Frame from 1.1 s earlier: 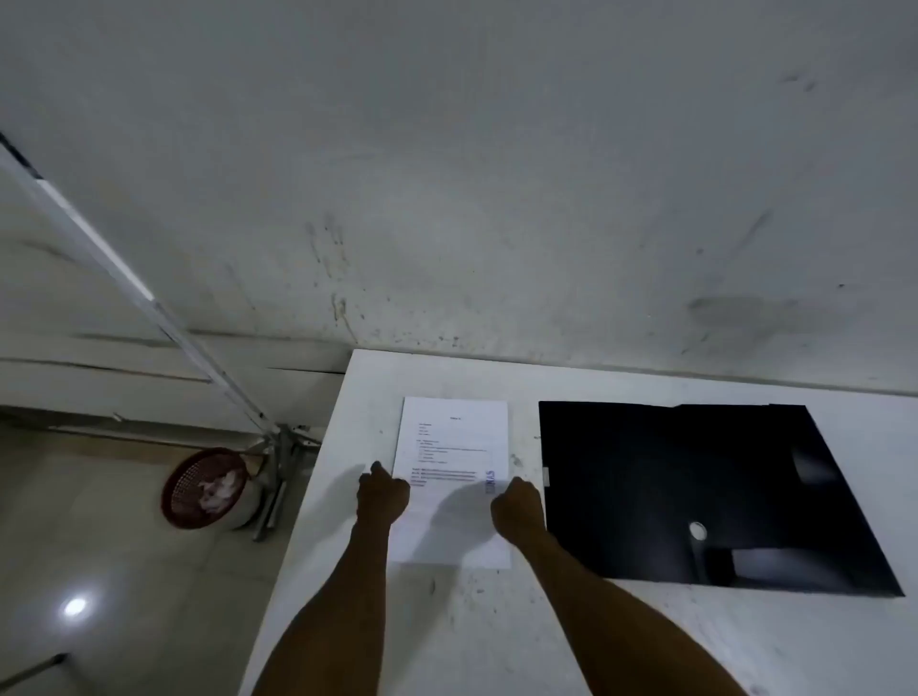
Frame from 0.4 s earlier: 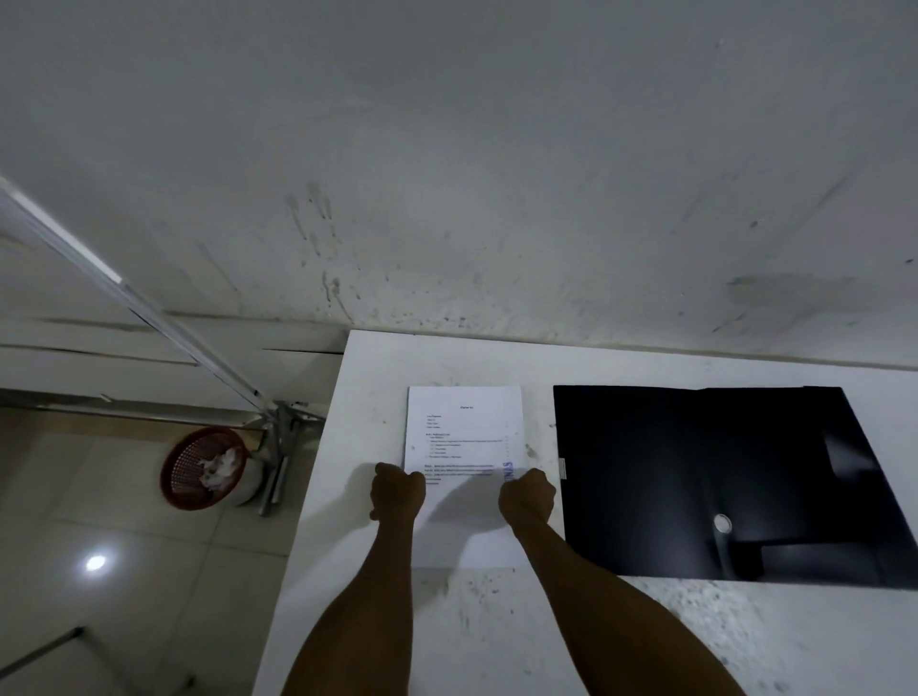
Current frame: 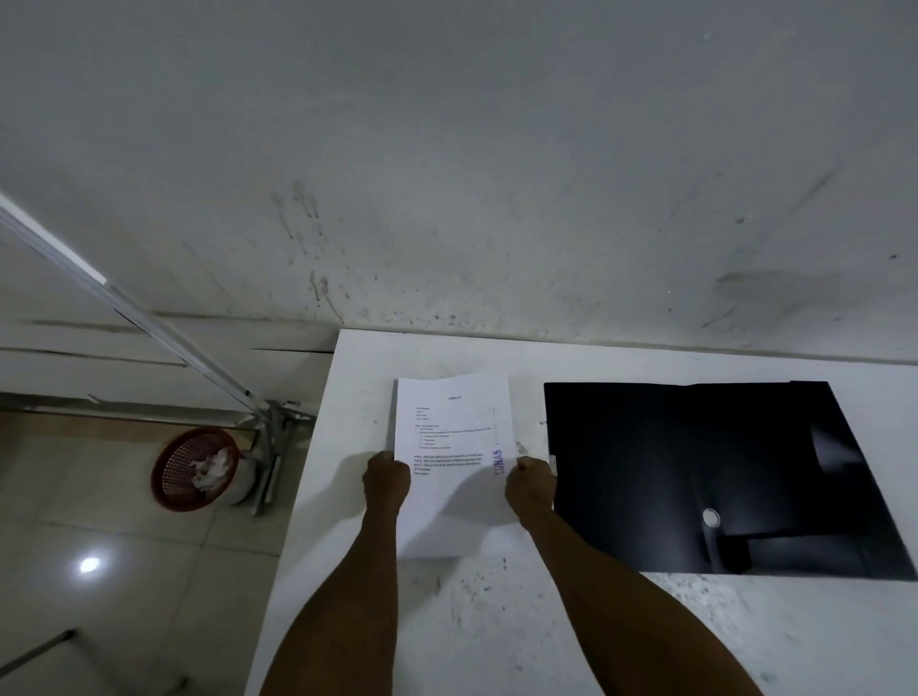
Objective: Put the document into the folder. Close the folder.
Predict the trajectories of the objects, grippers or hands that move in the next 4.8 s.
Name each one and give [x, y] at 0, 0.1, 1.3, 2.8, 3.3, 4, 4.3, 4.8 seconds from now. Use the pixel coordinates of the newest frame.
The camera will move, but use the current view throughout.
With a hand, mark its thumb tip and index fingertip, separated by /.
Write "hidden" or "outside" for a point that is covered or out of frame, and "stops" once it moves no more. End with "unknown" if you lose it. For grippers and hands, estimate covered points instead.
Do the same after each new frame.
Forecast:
white printed document: [456, 464] [471, 454] [677, 479] [809, 476] [810, 475] [810, 475] [810, 475] hidden
black folder: [713, 475] [713, 475] [703, 476] [675, 474] [672, 473] [666, 470] [684, 454] [760, 458]
left hand: [400, 468]/[405, 464] [413, 460]/[418, 454] [610, 484]/[596, 477] [696, 481]/[679, 465] [548, 502]/[511, 547] [593, 617]/[591, 593] [681, 546]/[642, 525] [777, 570]/[782, 512]
right hand: [527, 471]/[517, 470] [542, 465]/[532, 465] [858, 511]/[884, 486] [840, 514]/[865, 494] [840, 514]/[866, 496] [839, 518]/[865, 500] [835, 519]/[861, 499] [874, 526]/[860, 490]

